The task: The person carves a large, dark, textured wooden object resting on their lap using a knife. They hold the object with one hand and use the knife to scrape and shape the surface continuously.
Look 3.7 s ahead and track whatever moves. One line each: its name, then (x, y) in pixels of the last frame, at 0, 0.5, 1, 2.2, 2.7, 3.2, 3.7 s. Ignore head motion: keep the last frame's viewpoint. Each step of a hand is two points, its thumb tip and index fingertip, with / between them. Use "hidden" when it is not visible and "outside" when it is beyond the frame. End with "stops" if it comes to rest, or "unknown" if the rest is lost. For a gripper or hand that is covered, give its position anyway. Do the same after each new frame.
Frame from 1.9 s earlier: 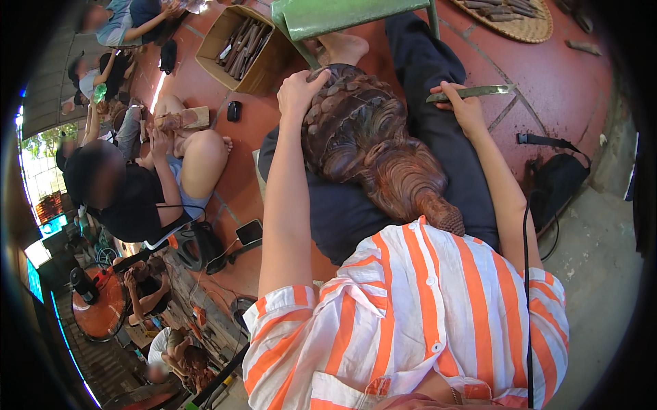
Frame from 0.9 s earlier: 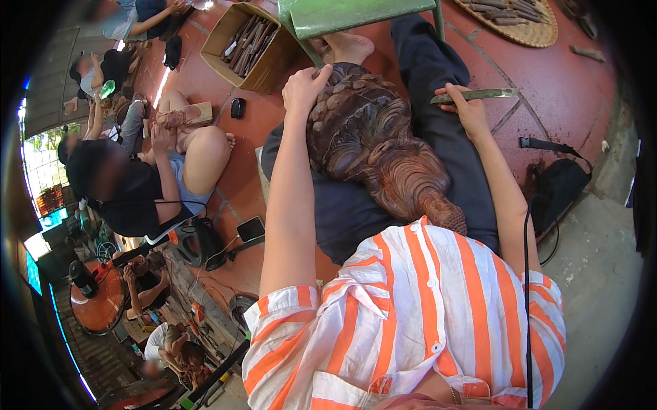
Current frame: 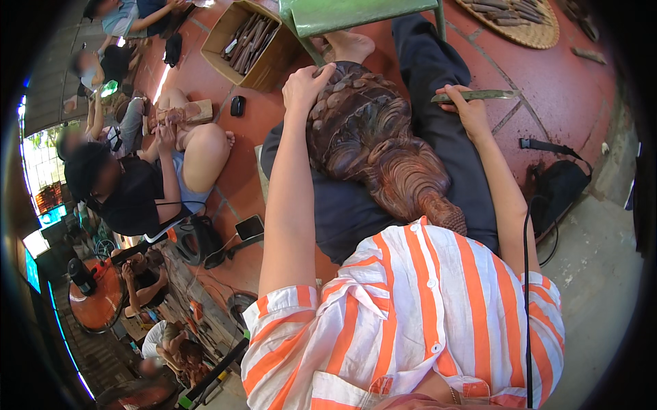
dark carved wooden statue: (379, 145) (380, 145) (381, 145) (383, 158) stops
wide flat carving knife: (473, 95) (474, 95) (474, 96) (394, 75) (368, 76) (373, 81) (376, 74)
left hand: (333, 66)/(318, 79) (334, 67)/(319, 79) (333, 68)/(319, 77) (345, 63)/(328, 67) stops
right hand: (448, 85)/(440, 92) (448, 85)/(440, 92) (448, 85)/(441, 92) (354, 109)/(362, 103) (340, 121)/(340, 99) (340, 120)/(346, 105) (343, 115)/(349, 105)

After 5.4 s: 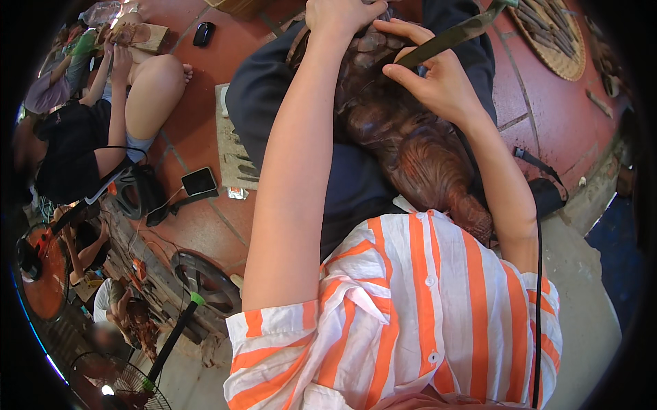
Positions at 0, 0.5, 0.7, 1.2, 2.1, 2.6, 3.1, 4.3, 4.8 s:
wide flat carving knife: (441, 42) (437, 47) (442, 43) (434, 39) (433, 38) (430, 38) (431, 39) (457, 77) (444, 48)
right hand: (386, 69)/(394, 66) (385, 77)/(394, 68) (389, 71)/(378, 31) (386, 70)/(378, 33) (385, 69)/(380, 41) (385, 71)/(379, 47) (386, 75)/(393, 63) (387, 73)/(396, 68) (385, 75)/(397, 71)

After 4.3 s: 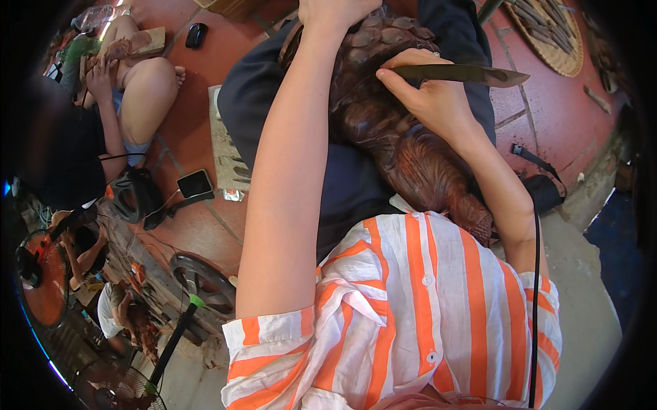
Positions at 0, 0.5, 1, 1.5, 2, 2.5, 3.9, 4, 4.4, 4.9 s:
wide flat carving knife: (455, 74) (440, 44) (448, 57) (454, 68) (448, 79) (451, 78) (447, 73) (454, 67) (451, 67) (537, 120)
right hand: (382, 72)/(392, 66) (380, 73)/(393, 69) (384, 75)/(391, 70) (382, 75)/(387, 70) (383, 75)/(388, 69) (383, 80)/(389, 71) (383, 80)/(389, 71) (391, 76)/(394, 67) (387, 78)/(391, 70) (504, 120)/(495, 116)

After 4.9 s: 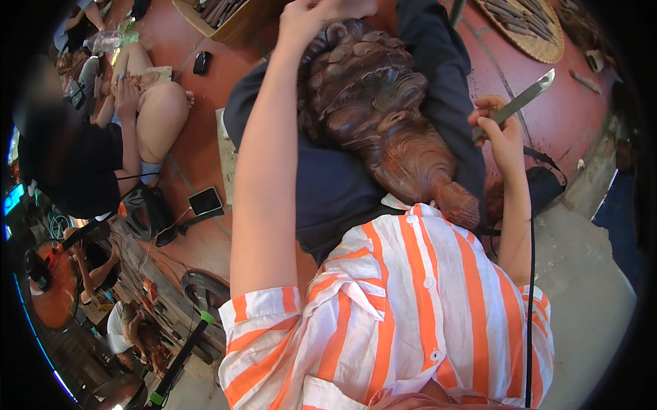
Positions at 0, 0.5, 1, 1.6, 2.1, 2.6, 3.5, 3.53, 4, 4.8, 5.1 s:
dark carved wooden statue: (385, 123) (370, 111) stops
wide flat carving knife: (515, 105) (335, 199) (225, 183) (262, 180) (270, 181) hidden hidden hidden hidden hidden hidden
narrow dark carving knife: hidden hidden hidden hidden hidden hidden (331, 97) (339, 92) (450, 93) (467, 108) (472, 108)
left hand: outside/(325, 1) (377, 211)/(391, 187) (220, 175)/(230, 173) (265, 178)/(265, 179) (261, 171)/(257, 171) (276, 163)/(275, 172) (340, 144)/(333, 145) (356, 142)/(346, 149) (331, 60)/(317, 42) (280, 29)/(281, 29) (227, 54)/(230, 57)
right hand: (484, 111)/(475, 108) (391, 230)/(392, 207) (496, 107)/(491, 107) (457, 84)/(466, 75) unknown

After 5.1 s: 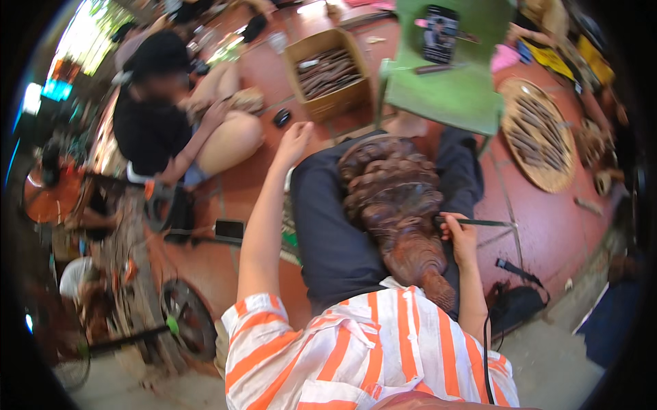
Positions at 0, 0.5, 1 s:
left hand: (307, 125)/(305, 128) (287, 131)/(266, 120) (280, 106)/(262, 95)

